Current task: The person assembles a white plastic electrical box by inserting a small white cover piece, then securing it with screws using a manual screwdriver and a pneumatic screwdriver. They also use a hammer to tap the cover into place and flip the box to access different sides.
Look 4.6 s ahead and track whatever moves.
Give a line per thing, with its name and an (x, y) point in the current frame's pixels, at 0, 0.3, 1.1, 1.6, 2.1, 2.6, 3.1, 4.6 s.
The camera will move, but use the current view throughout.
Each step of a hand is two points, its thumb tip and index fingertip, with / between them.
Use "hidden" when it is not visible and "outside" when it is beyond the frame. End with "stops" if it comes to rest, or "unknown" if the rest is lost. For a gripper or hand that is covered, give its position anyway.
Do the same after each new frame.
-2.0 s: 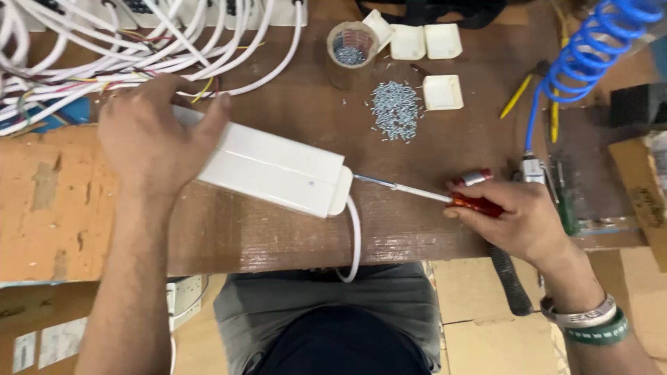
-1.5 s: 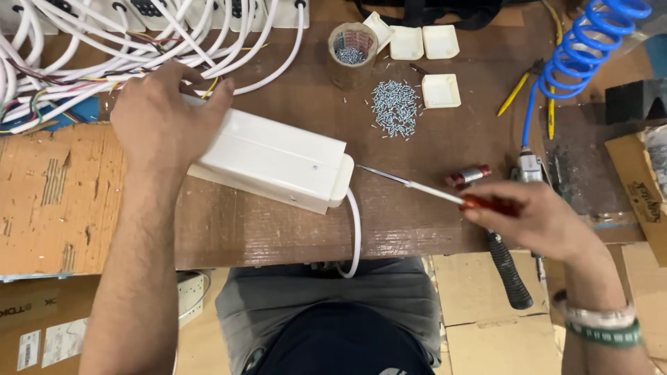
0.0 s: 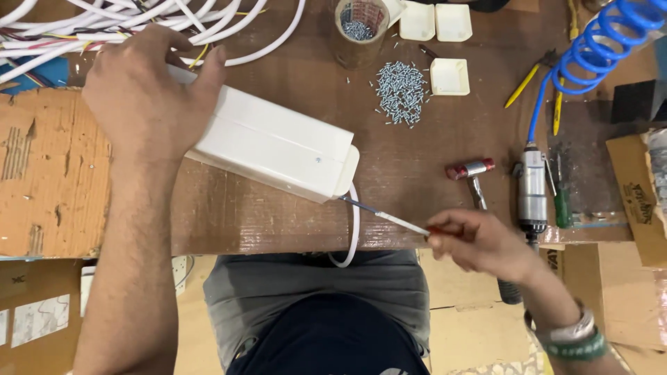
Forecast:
white electrical box with cable and small cover: (263, 142) (264, 144) (261, 144) (252, 140) (258, 144) (252, 150) (235, 183) (215, 209)
red-handled screwdriver: (415, 227) (417, 226) (416, 231) (450, 212) (415, 137) stops
left hand: (208, 50)/(180, 50) (208, 53)/(179, 50) (206, 55)/(182, 55) (203, 51)/(176, 46) (207, 52)/(181, 45) (195, 64)/(171, 60) (163, 103)/(144, 100) (102, 210)/(81, 186)
right hand: (434, 247)/(424, 236) (432, 243)/(441, 229) (433, 245)/(429, 236) (468, 235)/(460, 227) (425, 206)/(464, 170) (325, 228)/(353, 169) (314, 256)/(339, 181) (290, 291)/(307, 242)

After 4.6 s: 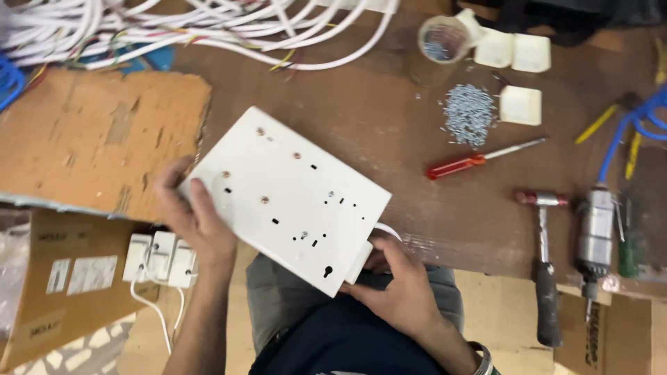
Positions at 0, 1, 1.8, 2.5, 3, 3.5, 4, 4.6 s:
white electrical box with cable and small cover: (289, 200) (304, 212) (314, 178) (348, 155) (332, 145) (354, 169) (324, 164) outside
left hand: (199, 183)/(186, 160) (236, 164)/(203, 141) (315, 293)/(297, 223) (343, 257)/(310, 202) (310, 249)/(290, 215) (330, 263)/(299, 215) (297, 265)/(301, 240) outside
right hand: (341, 290)/(362, 246) (377, 237)/(393, 212) (401, 231)/(380, 209) (396, 219)/(405, 198) (402, 223)/(430, 194) (432, 185)/(426, 185) (377, 207)/(375, 189) outside

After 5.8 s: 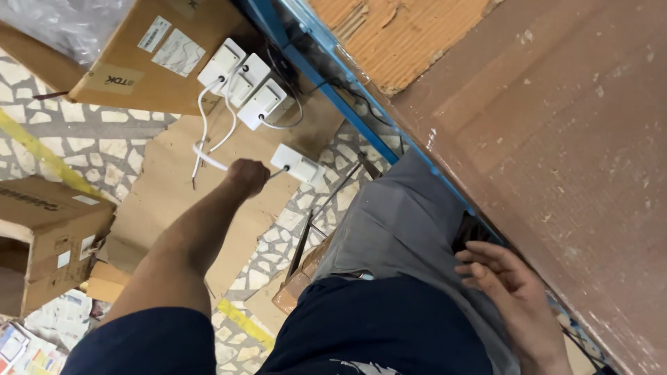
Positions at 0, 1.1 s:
white electrical box with cable and small cover: (297, 166) (289, 127)
left hand: (260, 181)/(253, 179) (246, 110)/(243, 110)
right hand: (478, 269)/(469, 247) (457, 269)/(459, 239)

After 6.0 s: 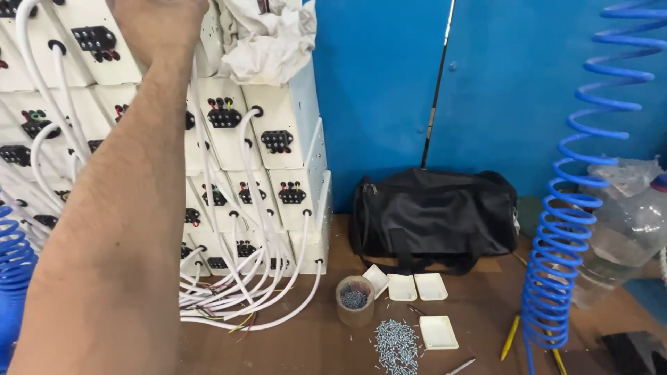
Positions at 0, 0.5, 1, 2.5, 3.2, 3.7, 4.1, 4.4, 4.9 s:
white electrical box with cable: (198, 36) (156, 29) (135, 297) outside outside outside outside outside outside

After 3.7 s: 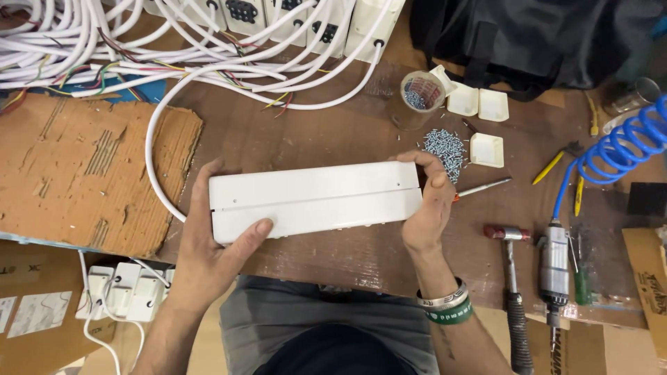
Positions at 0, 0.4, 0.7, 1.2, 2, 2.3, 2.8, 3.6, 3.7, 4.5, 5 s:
white electrical box with cable: (315, 200) (321, 200) (315, 203) (331, 210) (325, 213) (342, 207) (364, 183) (382, 184) (382, 184) (351, 177) (356, 175)
red-headed hammer with black grip: (513, 295) (513, 295) (513, 295) (513, 295) (513, 295) (513, 295) (513, 295) (513, 295) (513, 295) (535, 281) (478, 263)
left hand: (267, 227)/(221, 165) (284, 249)/(226, 173) (279, 252)/(218, 182) (312, 301)/(253, 247) (250, 163)/(230, 141) (201, 247)/(203, 230) outside/(412, 374) (484, 344)/(504, 312) (455, 282)/(476, 220) (393, 212)/(375, 132) (399, 218)/(384, 138)
right hand: (438, 174)/(401, 159) (435, 173)/(404, 157) (412, 163)/(395, 152) (426, 107)/(404, 97) (340, 282)/(367, 198) (366, 246)/(373, 165) (381, 215)/(402, 152) (474, 352)/(475, 343) (485, 336)/(501, 320) (541, 283)/(544, 282) (473, 261)/(449, 272)

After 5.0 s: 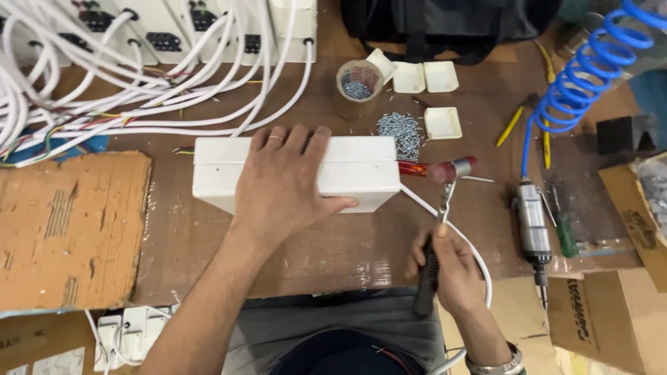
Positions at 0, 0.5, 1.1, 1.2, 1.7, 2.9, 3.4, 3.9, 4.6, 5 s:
white electrical box with cable: (296, 172) (296, 173) (293, 174) (294, 175) (292, 173) (290, 169) (285, 169) (280, 169) (297, 172) (305, 173)
red-headed hammer with black grip: (438, 231) (432, 226) (417, 226) (421, 225) (444, 226) (384, 245) (289, 255) (275, 256) (404, 248) (434, 230)
left hand: (355, 204)/(318, 129) (356, 205)/(317, 132) (354, 204)/(315, 132) (355, 204)/(316, 132) (361, 201)/(316, 131) (201, 142)/(222, 129) (173, 169)/(211, 150) (180, 172)/(214, 153) (366, 182)/(317, 136) (375, 185)/(322, 137)
right hand: (437, 230)/(418, 246) (416, 221)/(407, 236) (405, 222)/(400, 239) (405, 221)/(401, 240) (433, 229)/(420, 232) (391, 241)/(370, 267) (292, 263)/(291, 283) (278, 262)/(286, 290) (406, 251)/(383, 269) (451, 221)/(415, 252)

